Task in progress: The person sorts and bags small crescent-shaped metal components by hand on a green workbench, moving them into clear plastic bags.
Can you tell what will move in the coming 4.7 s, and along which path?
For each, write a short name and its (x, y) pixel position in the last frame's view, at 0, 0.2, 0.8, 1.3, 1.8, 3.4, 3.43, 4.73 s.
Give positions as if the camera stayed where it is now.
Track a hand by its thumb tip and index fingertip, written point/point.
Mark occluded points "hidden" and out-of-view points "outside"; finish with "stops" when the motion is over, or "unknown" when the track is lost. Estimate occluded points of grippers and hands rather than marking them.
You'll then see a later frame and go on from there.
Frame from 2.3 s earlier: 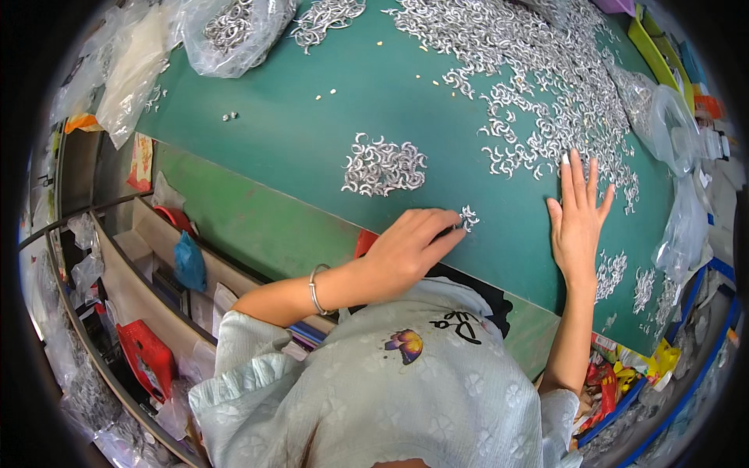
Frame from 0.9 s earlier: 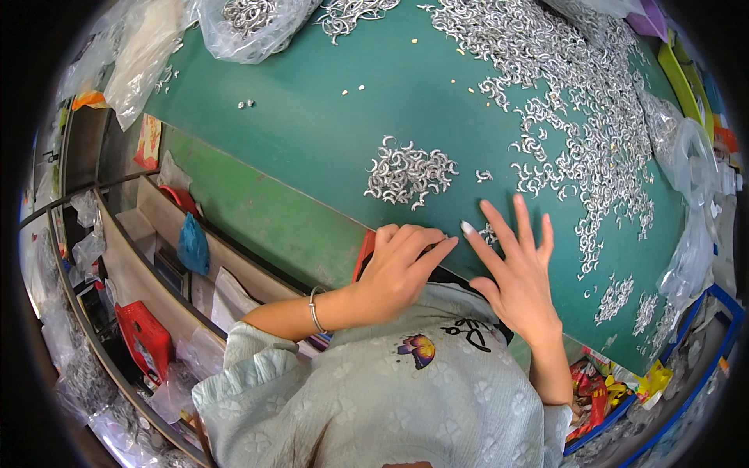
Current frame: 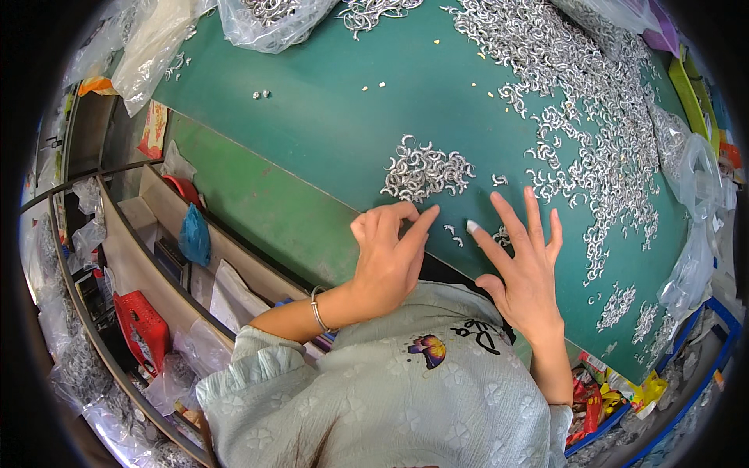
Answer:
left hand: (415, 239)/(436, 209) (409, 228)/(425, 195) (407, 236)/(421, 210) (424, 236)/(427, 218) (423, 232)/(426, 216) (433, 202)/(454, 178) (432, 200)/(453, 176) (432, 208)/(452, 188)
right hand: (467, 283)/(469, 226) (452, 292)/(451, 232) (453, 269)/(453, 215) (468, 279)/(467, 225) (467, 295)/(468, 239) (465, 242)/(471, 199) (465, 242)/(470, 199) (477, 237)/(482, 196)

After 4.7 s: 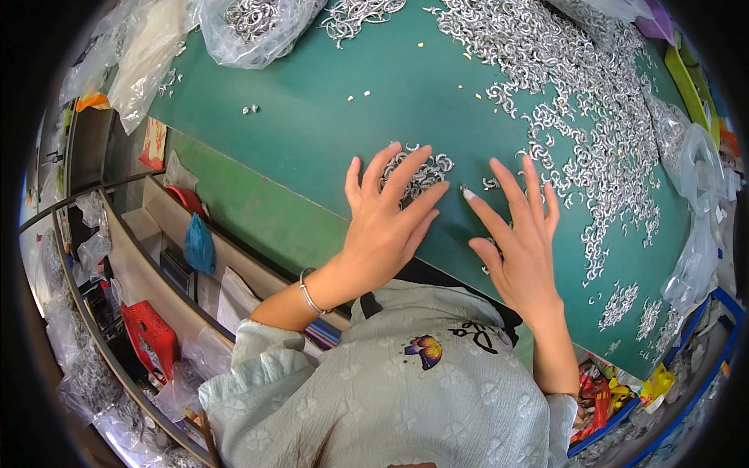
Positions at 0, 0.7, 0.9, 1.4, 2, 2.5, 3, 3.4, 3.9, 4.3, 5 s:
pile of larger silver crescents: (419, 173) (422, 173) (421, 175) (421, 176) (419, 177) (417, 177) (415, 175) (416, 171) (416, 168) (409, 168) (402, 174)
small bunch of silver crescents: hidden (504, 262) (504, 262) (504, 262) hidden hidden hidden hidden hidden (498, 250) (497, 248)
left hand: (424, 214)/(442, 194) (424, 211)/(437, 198) (425, 215)/(434, 200) (431, 213)/(441, 200) (429, 216)/(437, 201) (425, 219)/(435, 206) (422, 214)/(429, 197) (428, 209)/(433, 178) (427, 207)/(428, 183) (424, 213)/(437, 193) (424, 241)/(451, 216)
right hand: (470, 241)/(473, 201) (507, 214)/(510, 207) (501, 197)/(505, 188) (505, 193)/(508, 182) (472, 204)/(457, 178) (485, 231)/(464, 197) (486, 228)/(467, 183) (479, 212)/(461, 169) (475, 211)/(450, 166) (516, 257)/(502, 217) (526, 246)/(523, 210)

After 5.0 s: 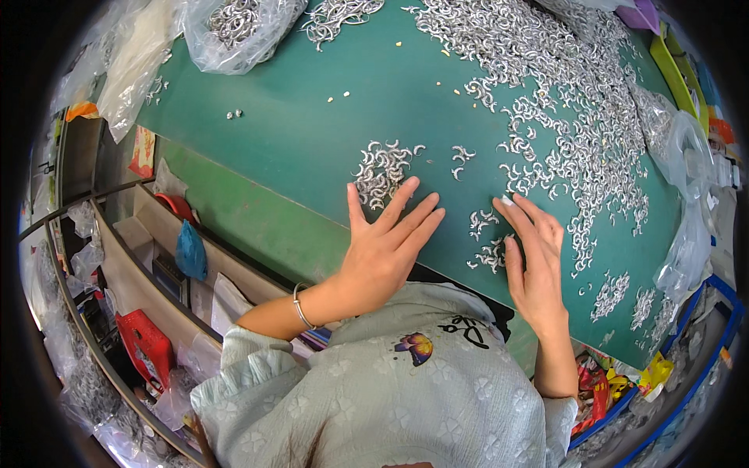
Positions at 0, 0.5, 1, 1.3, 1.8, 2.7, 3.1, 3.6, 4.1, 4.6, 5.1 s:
pile of larger silver crescents: (384, 172) (383, 173) (389, 174) (393, 173) (395, 173) (401, 173) (401, 171) (397, 173) (397, 173) (397, 178) (392, 180)
left hand: (409, 238)/(434, 212) (403, 234)/(425, 207) (397, 233)/(415, 207) (392, 225)/(401, 190) (390, 229)/(410, 199) (398, 226)/(405, 184) (387, 227)/(401, 199) (378, 225)/(387, 207) (373, 219)/(377, 191) (369, 205)/(379, 175) (373, 209)/(395, 184)
right hand: (512, 240)/(506, 203) (504, 241)/(499, 205) (501, 238)/(492, 204) (477, 208)/(478, 160) (449, 219)/(443, 161) (461, 222)/(448, 179) (444, 245)/(429, 206) (481, 268)/(477, 232) (485, 262)/(491, 216) (423, 241)/(424, 181) (422, 235)/(425, 178)

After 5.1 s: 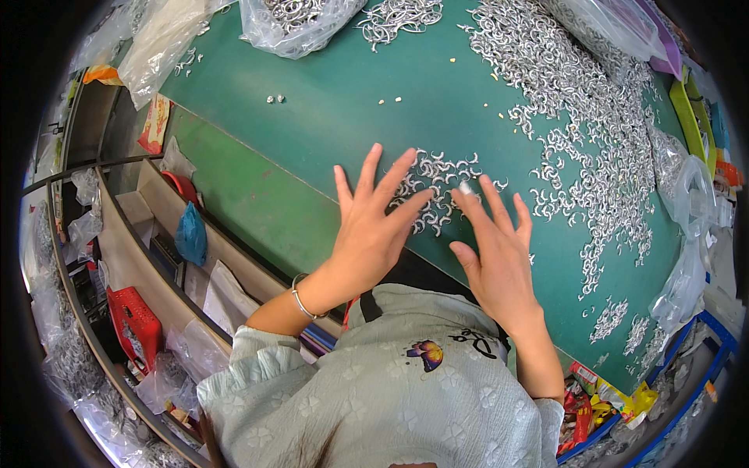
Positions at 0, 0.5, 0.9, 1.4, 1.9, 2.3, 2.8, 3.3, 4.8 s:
left hand: (404, 216)/(431, 194) (400, 210)/(425, 192) (406, 210)/(427, 193) (414, 210)/(428, 187) (472, 185)/(491, 182) (673, 96)/(663, 90) (605, 218)/(612, 212) (473, 282)/(486, 303) (525, 349)/(528, 354)
right hand: (451, 246)/(463, 193) (455, 230)/(464, 178) (460, 205)/(458, 174) (459, 195)/(461, 162) (503, 201)/(514, 170) (569, 244)/(571, 230) (588, 280)/(585, 268) (517, 266)/(524, 232) (604, 344)/(613, 332)

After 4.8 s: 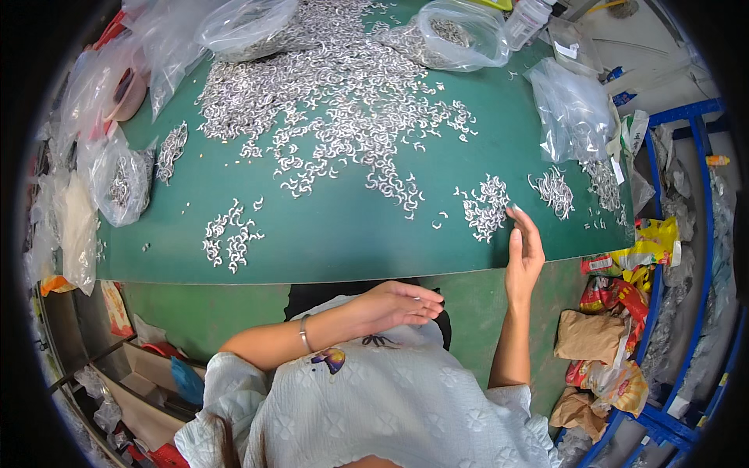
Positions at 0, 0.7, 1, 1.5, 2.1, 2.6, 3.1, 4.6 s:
small bunch of silver crescents: hidden (450, 289) (454, 290) (455, 284) (446, 283) (440, 275) (425, 303) hidden
pile of small silver crescents: (486, 207) (477, 211) (480, 214) (467, 224) (470, 210) stops
left hand: (424, 297)/(439, 300) (463, 270)/(478, 277) (460, 264)/(484, 277) (451, 255)/(474, 256) (450, 254)/(471, 259) (444, 255)/(464, 267) (446, 285)/(444, 301) (443, 307)/(456, 315)
right hand: (512, 230)/(513, 211) (486, 224)/(487, 194) (487, 237)/(492, 205) (466, 285)/(468, 259) (464, 293)/(462, 270) (432, 313)/(436, 297) (481, 307)/(484, 292) (479, 189)/(475, 161)

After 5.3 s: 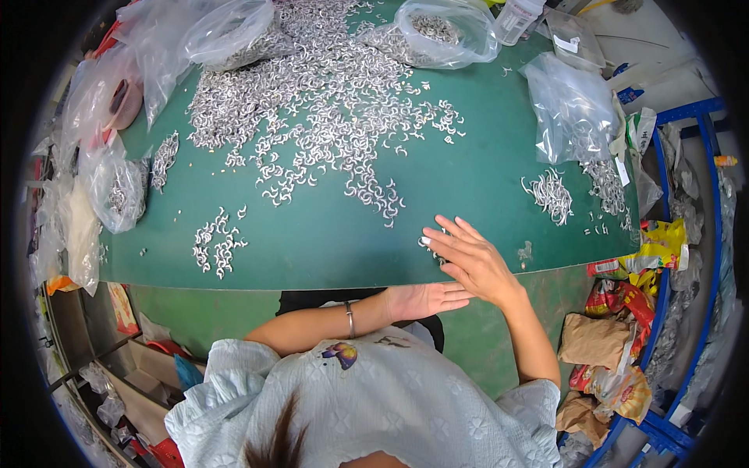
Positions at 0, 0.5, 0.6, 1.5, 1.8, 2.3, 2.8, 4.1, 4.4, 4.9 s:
pile of small silver crescents: (435, 247) (440, 270) (437, 278) (425, 258) (431, 24) hidden hidden hidden hidden hidden
left hand: (436, 254)/(471, 272) (430, 257)/(464, 262) (426, 256)/(460, 261) (441, 234)/(454, 248) (432, 15)/(441, 17) (454, 10)/(448, 6) (397, 353)/(419, 336) (381, 331)/(399, 325) (450, 284)/(471, 278) (490, 210)/(508, 189)
right hand: (444, 267)/(427, 241) (449, 287)/(446, 260) (444, 297)/(443, 271) (486, 248)/(488, 230) (482, 247)/(486, 228) (483, 246)/(487, 228) (434, 309)/(438, 293) (414, 412)/(413, 416) (435, 367)/(432, 374) (455, 276)/(452, 278)

